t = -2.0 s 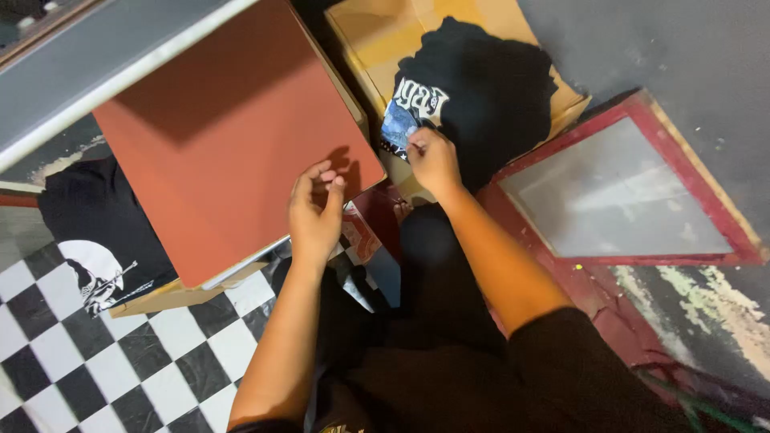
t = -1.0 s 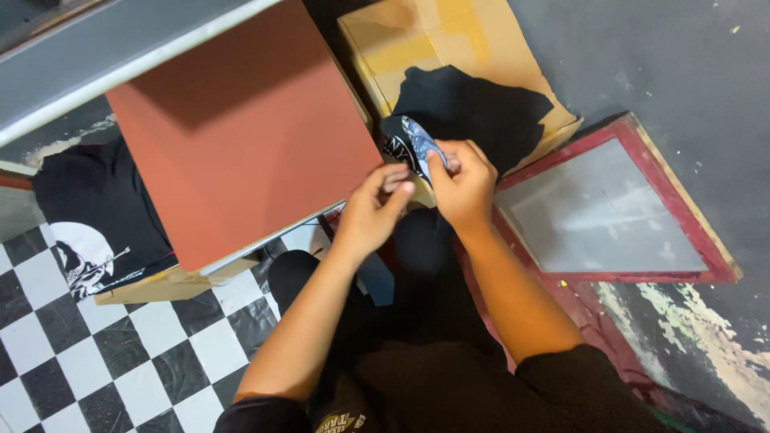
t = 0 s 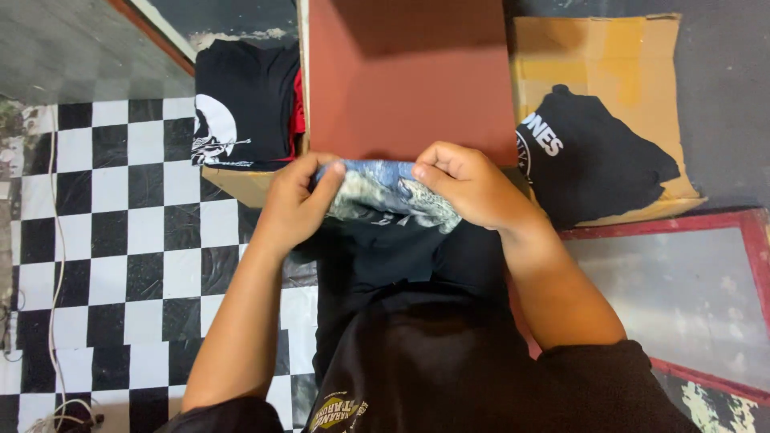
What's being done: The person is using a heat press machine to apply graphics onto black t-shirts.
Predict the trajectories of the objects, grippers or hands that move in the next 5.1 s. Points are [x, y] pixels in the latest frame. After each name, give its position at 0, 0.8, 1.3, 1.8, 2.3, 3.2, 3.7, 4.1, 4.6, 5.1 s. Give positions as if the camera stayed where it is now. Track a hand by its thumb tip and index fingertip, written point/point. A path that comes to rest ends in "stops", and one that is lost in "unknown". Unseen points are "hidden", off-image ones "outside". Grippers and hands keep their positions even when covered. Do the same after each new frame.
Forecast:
black Seringai wolf-print t-shirt: [385, 204] [392, 214] [395, 207] [403, 116] [392, 101] [399, 124] [402, 121] [398, 118] [397, 116] [397, 133]
left hand: [334, 164]/[336, 164] [297, 179]/[294, 184] [270, 184]/[274, 204] [200, 79]/[172, 70] [290, 171]/[303, 153] [270, 202]/[281, 195] [383, 187]/[377, 156] [391, 198]/[385, 175] [382, 178]/[379, 176] [339, 211]/[350, 196]
right hand: [421, 171]/[418, 179] [487, 227]/[488, 217] [508, 192]/[494, 190] [596, 52]/[599, 44] [508, 154]/[497, 137] [520, 181]/[510, 168] [417, 190]/[419, 155] [437, 175]/[442, 168] [440, 167]/[445, 154] [448, 209]/[448, 204]

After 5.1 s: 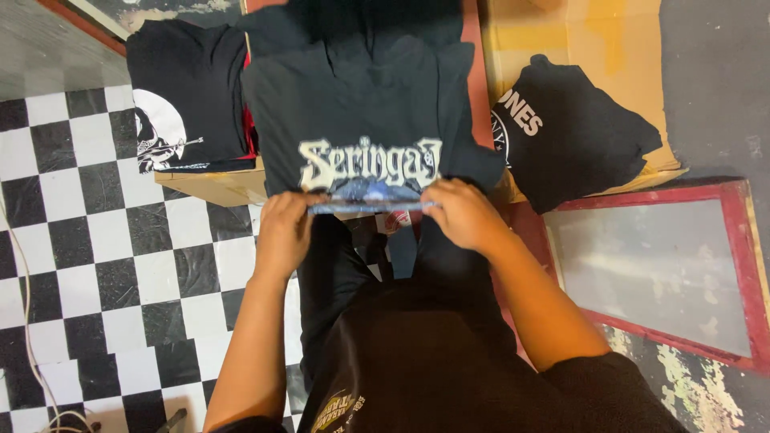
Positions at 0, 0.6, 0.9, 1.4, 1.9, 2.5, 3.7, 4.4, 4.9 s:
black Seringai wolf-print t-shirt: [367, 126] [365, 121] [359, 117] [360, 125] [360, 136] [350, 147] [385, 210] [384, 180] [380, 150]
left hand: [311, 215]/[321, 199] [334, 222]/[334, 212] [315, 185]/[313, 173] [315, 174]/[305, 142] [305, 189]/[292, 170] [288, 178]/[269, 167] [278, 184]/[264, 183] [272, 181]/[260, 175] [263, 99]/[232, 68]
right hand: [428, 205]/[428, 200] [409, 80]/[420, 35] [414, 116]/[412, 99] [453, 178]/[453, 167] [456, 184]/[460, 168] [434, 160]/[433, 142] [485, 178]/[484, 173] [495, 163]/[495, 149] [506, 61]/[530, 18]

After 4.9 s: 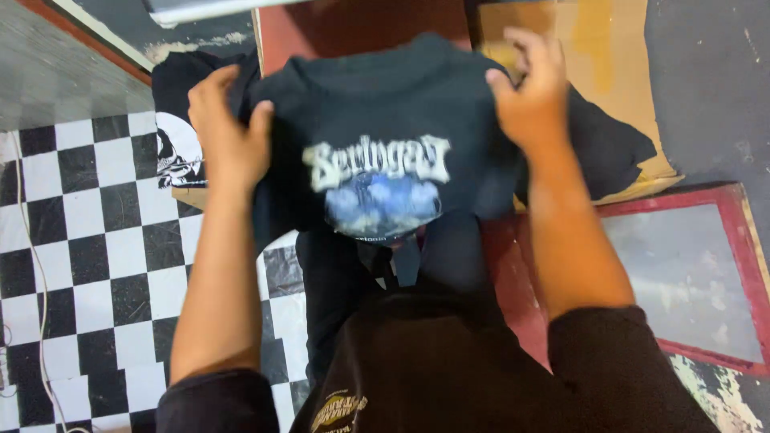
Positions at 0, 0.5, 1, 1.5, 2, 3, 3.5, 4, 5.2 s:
black Seringai wolf-print t-shirt: [379, 156] [376, 147] [376, 148] [383, 184] [382, 188] [375, 127] [376, 139] [379, 143] [385, 163]
left hand: [273, 111]/[247, 84] [291, 185]/[270, 175] [290, 172]/[268, 176] [300, 219]/[282, 224] [286, 209]/[273, 213] [282, 68]/[215, 35] [279, 180]/[276, 187] [274, 197]/[274, 204] [278, 189]/[249, 176]
right hand: [492, 75]/[512, 37] [469, 158]/[498, 136] [465, 146]/[489, 142] [477, 188]/[494, 182] [486, 185]/[495, 182] [473, 50]/[498, 22] [473, 153]/[488, 144] [494, 159]/[515, 159] [488, 162]/[508, 140]

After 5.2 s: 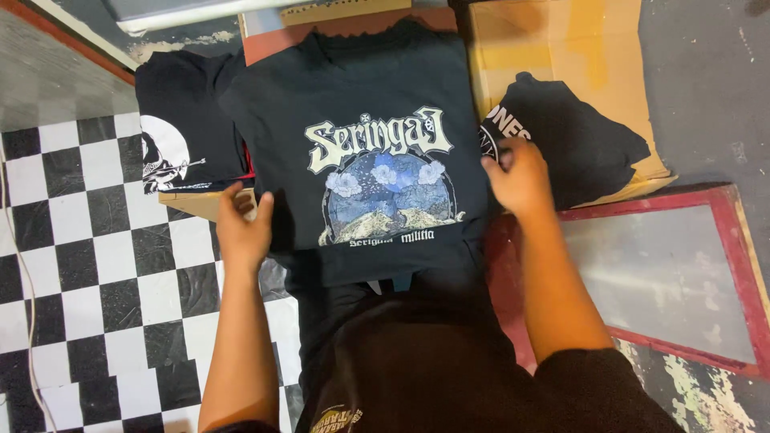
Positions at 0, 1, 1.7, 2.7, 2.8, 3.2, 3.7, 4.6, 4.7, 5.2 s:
black Seringai wolf-print t-shirt: [379, 168] [390, 180] [376, 122] [375, 131] [376, 130] [373, 132] [373, 131] [373, 136] [371, 133] [363, 73]
left hand: [269, 196]/[239, 184] [262, 181]/[244, 151] [286, 119]/[275, 92] [238, 82]/[220, 58] [241, 82]/[225, 57] [265, 153]/[243, 141] [277, 211]/[269, 212] [282, 224]/[273, 224] [278, 225]/[274, 222] [266, 155]/[258, 157]
right hand: [485, 165]/[504, 143] [483, 143]/[476, 124] [455, 91]/[458, 68] [471, 89]/[475, 52] [470, 86]/[482, 43] [473, 121]/[494, 101] [470, 187]/[486, 184] [470, 194]/[477, 185] [473, 193]/[477, 183] [461, 120]/[477, 121]

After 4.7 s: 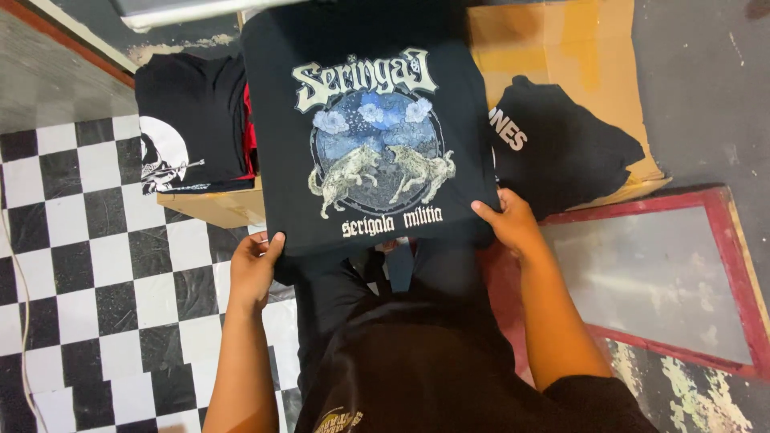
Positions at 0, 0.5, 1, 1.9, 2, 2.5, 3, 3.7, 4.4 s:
black Seringai wolf-print t-shirt: [373, 144] [365, 85] [369, 102] [368, 105] [368, 106] [372, 101] [368, 95] [370, 105] [369, 107]
left hand: [280, 237]/[276, 233] [268, 167]/[259, 168] [247, 189]/[252, 196] [361, 170]/[342, 135] [354, 180]/[333, 145] [344, 154]/[327, 136] [329, 180]/[307, 149] [295, 196]/[274, 178] [296, 198]/[275, 179]
right hand: [475, 204]/[479, 194] [463, 131]/[478, 132] [494, 147]/[501, 149] [387, 165]/[397, 127] [402, 170]/[416, 133] [372, 147]/[382, 108] [428, 165]/[440, 133] [451, 170]/[469, 145] [449, 169]/[468, 146]

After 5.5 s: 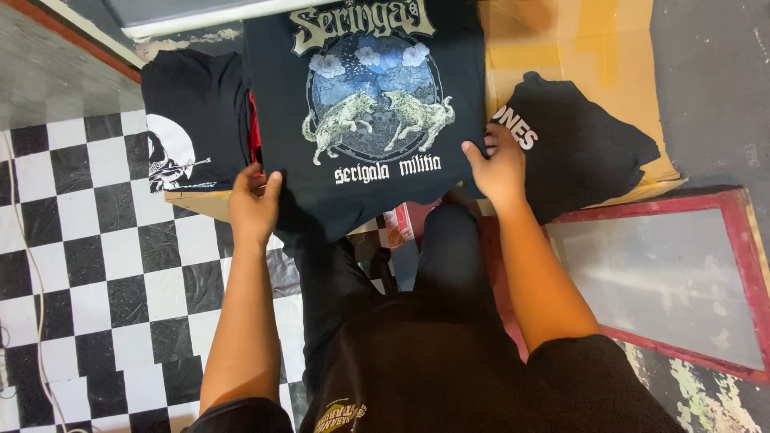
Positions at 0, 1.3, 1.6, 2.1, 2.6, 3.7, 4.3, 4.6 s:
left hand: [282, 176]/[260, 166] [311, 202]/[268, 164] [309, 201]/[270, 163] [309, 199]/[272, 161] [361, 159]/[342, 120] [334, 158]/[311, 126] [322, 175]/[296, 145] [332, 159]/[304, 127]
right hand: [463, 145]/[487, 126] [453, 177]/[476, 137] [458, 173]/[475, 137] [458, 171]/[476, 135] [378, 150]/[387, 108] [421, 154]/[436, 118] stops

